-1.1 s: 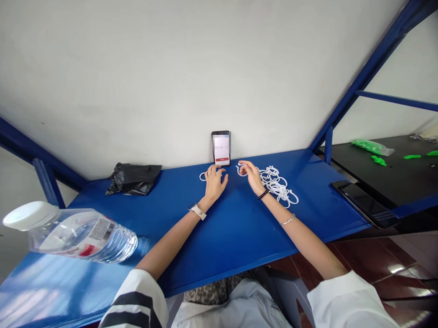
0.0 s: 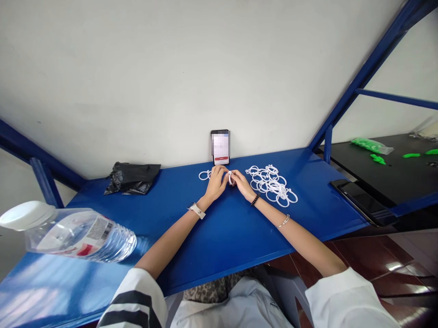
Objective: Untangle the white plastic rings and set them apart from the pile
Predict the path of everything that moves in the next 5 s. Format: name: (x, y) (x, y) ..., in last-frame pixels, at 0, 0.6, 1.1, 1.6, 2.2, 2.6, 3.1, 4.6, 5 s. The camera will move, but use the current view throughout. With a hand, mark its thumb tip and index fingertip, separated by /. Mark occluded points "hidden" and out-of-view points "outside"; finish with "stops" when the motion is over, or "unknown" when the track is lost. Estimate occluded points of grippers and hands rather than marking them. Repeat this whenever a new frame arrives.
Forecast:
left hand: (228, 174)/(230, 173) (226, 172)/(227, 172) (226, 173)/(227, 175) (232, 178)/(232, 181) (233, 176)/(232, 184) (233, 176)/(230, 185) (233, 176)/(234, 179) stops

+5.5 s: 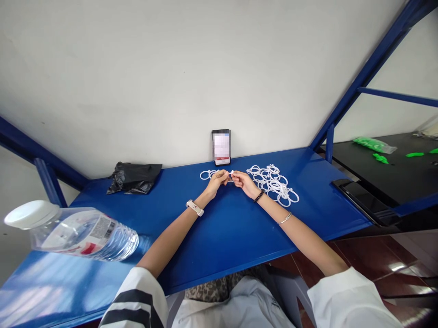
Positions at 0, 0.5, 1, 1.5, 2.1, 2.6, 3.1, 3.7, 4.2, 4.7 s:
left hand: (231, 172)/(228, 179) (233, 172)/(227, 179) (227, 170)/(229, 169) (230, 172)/(230, 167) (224, 167)/(229, 171) (223, 165)/(228, 181) (234, 172)/(232, 185) (233, 172)/(231, 179) (233, 172)/(229, 174) (234, 174)/(230, 167)
right hand: (232, 173)/(233, 177) (242, 166)/(247, 178) (237, 169)/(234, 173) (230, 175)/(227, 173) (231, 176)/(231, 172) (232, 174)/(229, 173) (233, 172)/(231, 174) (233, 171)/(232, 172) stops

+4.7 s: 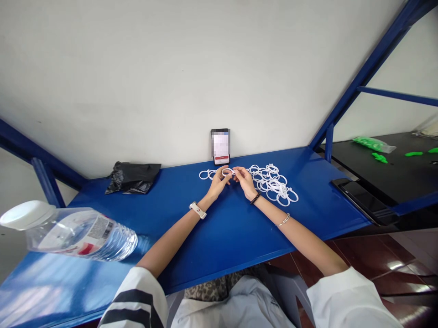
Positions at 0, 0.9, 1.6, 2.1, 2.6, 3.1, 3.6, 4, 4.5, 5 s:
left hand: (233, 174)/(229, 167) (234, 178)/(230, 165) (234, 178)/(230, 166) (232, 174)/(229, 166) (230, 170)/(230, 174) (224, 167)/(229, 176) (228, 169)/(230, 172) (235, 176)/(232, 170) (228, 168)/(232, 180) (221, 166)/(229, 181)

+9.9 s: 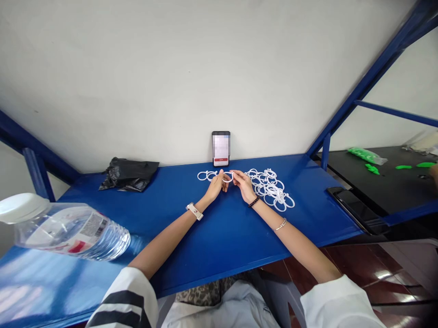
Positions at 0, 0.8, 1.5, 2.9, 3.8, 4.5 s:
left hand: (223, 169)/(230, 181) (227, 171)/(229, 186) (227, 170)/(229, 181) (223, 168)/(229, 184) (227, 171)/(228, 184) (235, 180)/(230, 174)

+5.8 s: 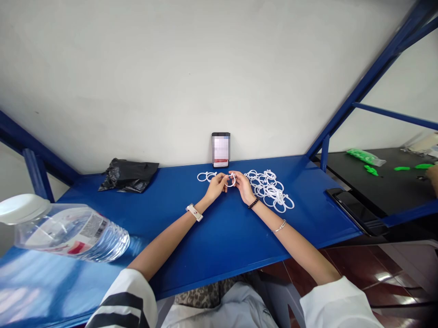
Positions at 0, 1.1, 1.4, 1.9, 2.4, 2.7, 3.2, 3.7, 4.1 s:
left hand: (230, 175)/(228, 180) (231, 177)/(226, 171) (231, 177)/(229, 170) (231, 178)/(230, 174) (230, 176)/(228, 176) (230, 176)/(229, 173) (233, 178)/(231, 174) (230, 175)/(231, 183) (229, 174)/(230, 179)
right hand: (236, 173)/(230, 173) (225, 180)/(227, 169) (224, 182)/(226, 170) (225, 182)/(226, 172) (224, 183)/(224, 172) (229, 176)/(226, 172) (234, 173)/(232, 174) stops

